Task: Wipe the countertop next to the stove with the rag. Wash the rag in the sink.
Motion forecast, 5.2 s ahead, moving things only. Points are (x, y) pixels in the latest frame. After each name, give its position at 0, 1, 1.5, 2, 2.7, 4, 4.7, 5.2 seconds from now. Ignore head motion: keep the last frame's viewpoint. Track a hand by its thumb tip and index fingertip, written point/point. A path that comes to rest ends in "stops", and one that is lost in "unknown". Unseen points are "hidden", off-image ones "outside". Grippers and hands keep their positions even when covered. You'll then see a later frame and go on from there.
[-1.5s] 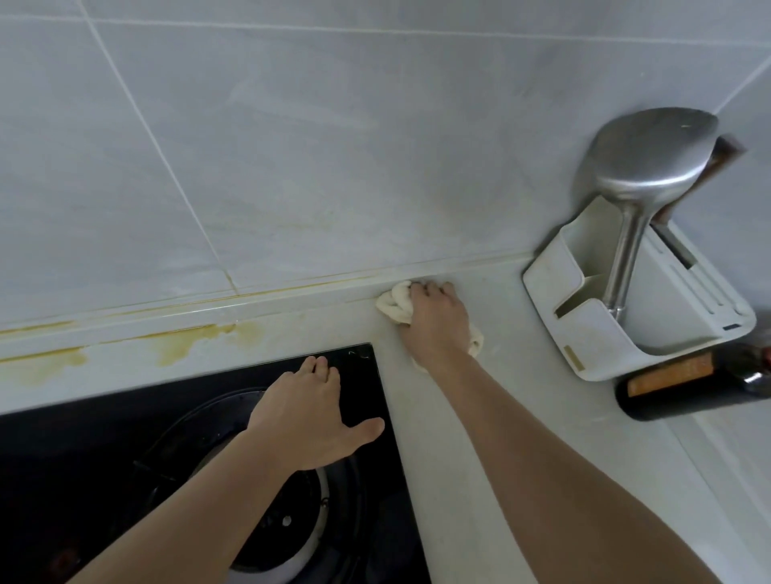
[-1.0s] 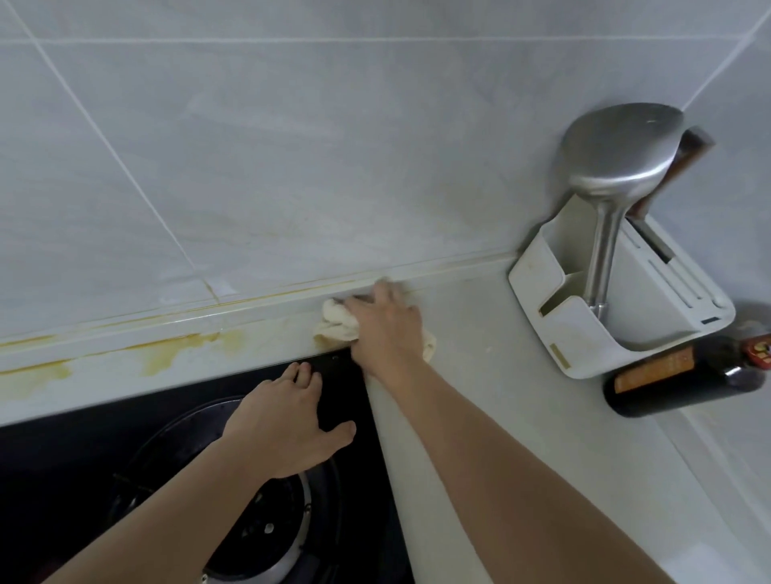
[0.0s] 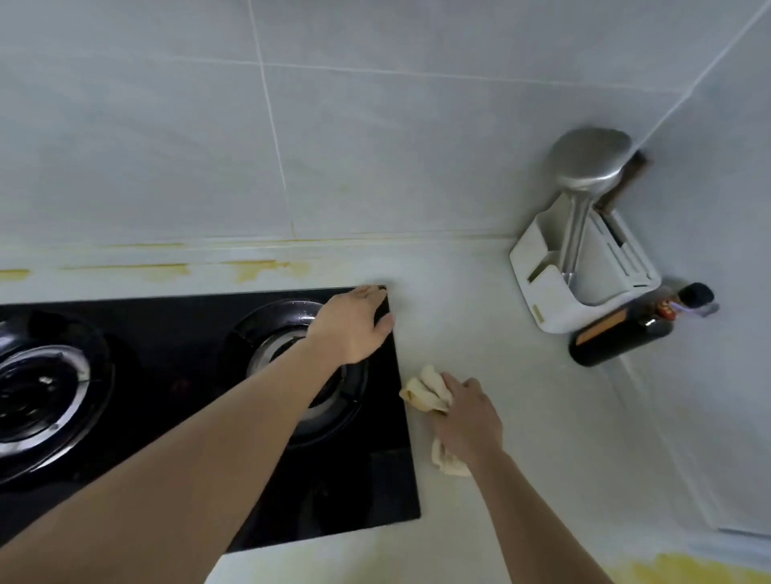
cream cloth rag: (434, 409) outside hidden hidden hidden hidden hidden hidden
left hand: (391, 311)/(382, 289) outside/(293, 576) unknown
right hand: (436, 408)/(438, 379) outside unknown

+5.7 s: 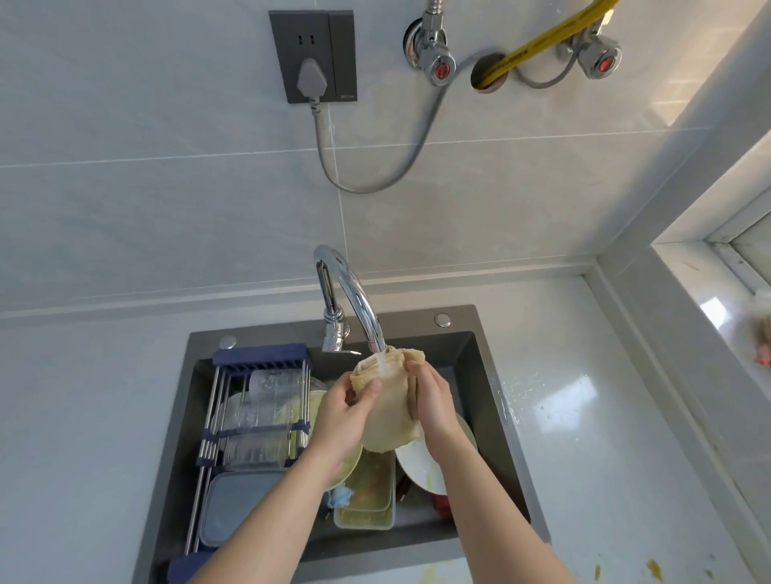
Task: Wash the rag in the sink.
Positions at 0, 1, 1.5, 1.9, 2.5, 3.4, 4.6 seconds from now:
cream cloth rag: (388, 401) (369, 410) (392, 402) (406, 400) (395, 366) (389, 418) (381, 405)
left hand: (378, 377)/(376, 374) (355, 397)/(354, 387) (381, 378)/(380, 376) (396, 367)/(399, 360) (365, 350)/(387, 372) (369, 351)/(384, 385) (364, 356)/(380, 384)
right hand: (409, 363)/(392, 364) (413, 379)/(387, 393) (420, 390)/(411, 401) (418, 349)/(411, 354) (387, 350)/(400, 345) (404, 349)/(393, 385) (388, 366)/(389, 405)

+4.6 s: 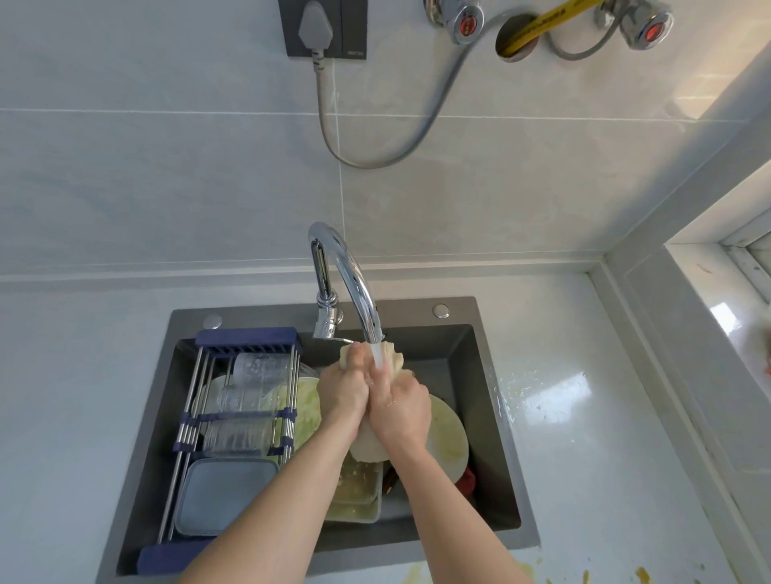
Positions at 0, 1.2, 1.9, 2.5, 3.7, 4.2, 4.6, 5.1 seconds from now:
cream cloth rag: (370, 397) (378, 384) (371, 398) (369, 393) (376, 382) (386, 363) (389, 395) (375, 404)
left hand: (354, 345)/(370, 375) (364, 335)/(377, 357) (344, 339)/(364, 360) (344, 350)/(364, 367) (347, 363)/(383, 372) (382, 343)/(391, 361) (366, 333)/(377, 364) (371, 342)/(372, 365)
right hand: (379, 357)/(379, 398) (389, 380)/(396, 393) (384, 371)/(382, 373) (370, 345)/(372, 369) (387, 348)/(386, 365) (400, 344)/(397, 375) (408, 352)/(398, 353) (384, 378)/(387, 394)

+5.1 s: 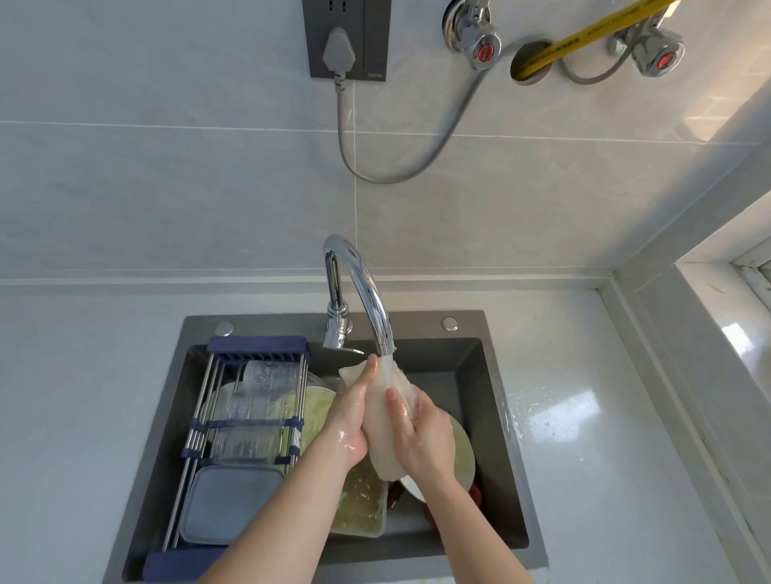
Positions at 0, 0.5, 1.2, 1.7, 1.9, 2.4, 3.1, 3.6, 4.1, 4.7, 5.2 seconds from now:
cream cloth rag: (383, 415) (403, 400) (382, 404) (375, 419) (368, 428) (412, 413) (431, 413) (427, 409) (441, 422) (422, 419) (444, 421)
left hand: (381, 354)/(380, 376) (392, 362)/(384, 357) (366, 351)/(372, 377) (355, 379)/(365, 398) (342, 393)/(357, 414) (358, 345)/(361, 356) (448, 461)/(415, 355) (388, 417)/(417, 372) (405, 422)/(439, 385) (389, 414)/(412, 398) (408, 392)/(440, 390)
right hand: (393, 389)/(395, 405) (437, 391)/(408, 402) (392, 353)/(395, 365) (383, 367)/(390, 392) (372, 368)/(381, 396) (417, 366)/(428, 387) (445, 371)/(427, 389) (445, 444)/(491, 354) (444, 452)/(450, 411) (420, 450)/(434, 406) (423, 476)/(433, 434)

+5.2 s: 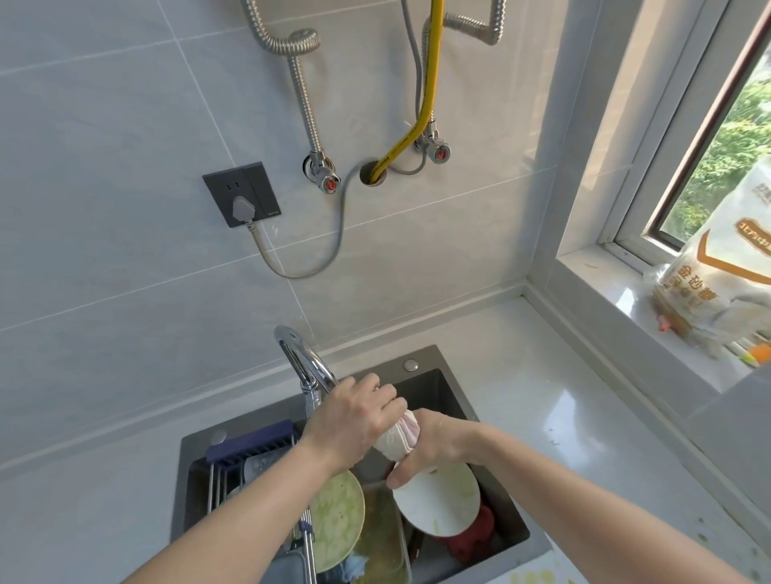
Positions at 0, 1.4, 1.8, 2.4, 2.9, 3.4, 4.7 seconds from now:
cream cloth rag: (398, 436) (420, 424) (417, 438) (420, 464) (432, 440) (417, 426) (401, 445)
left hand: (366, 423)/(387, 413) (372, 404)/(392, 406) (383, 421)/(398, 402) (402, 479)/(406, 466) (399, 455)/(398, 432) (396, 471)/(399, 439) (413, 478)/(416, 470)
right hand: (391, 484)/(393, 450) (407, 463)/(407, 439) (422, 462)/(422, 432) (427, 464)/(425, 447) (420, 455)/(457, 395) (405, 393)/(414, 406) (398, 395)/(394, 409)

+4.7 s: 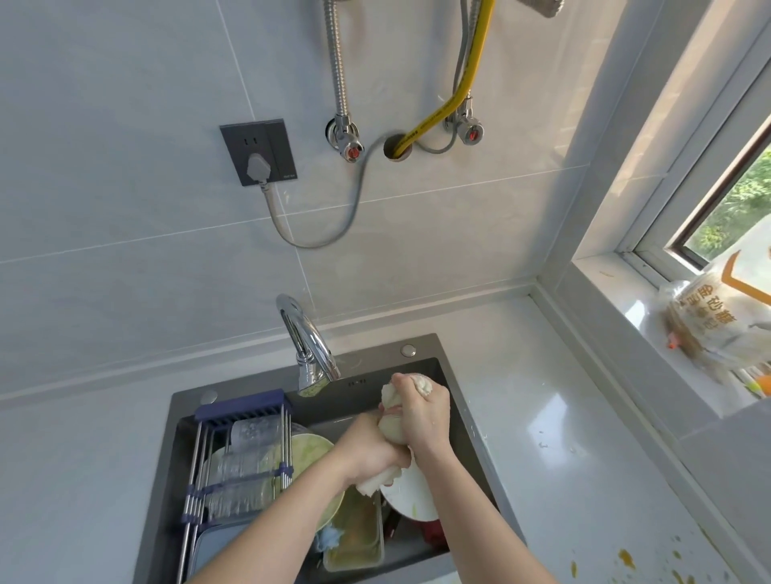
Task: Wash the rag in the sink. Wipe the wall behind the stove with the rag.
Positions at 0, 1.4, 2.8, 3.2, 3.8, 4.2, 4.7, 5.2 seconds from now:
cream cloth rag: (393, 427) (407, 427) (424, 466) (442, 496) outside hidden hidden hidden
left hand: (400, 462)/(405, 454) (350, 420)/(378, 410) (391, 481)/(395, 453) (412, 487)/(445, 434) outside unknown
right hand: (395, 378)/(389, 391) (394, 464)/(394, 446) (432, 448)/(419, 471) (460, 483)/(448, 519) outside unknown

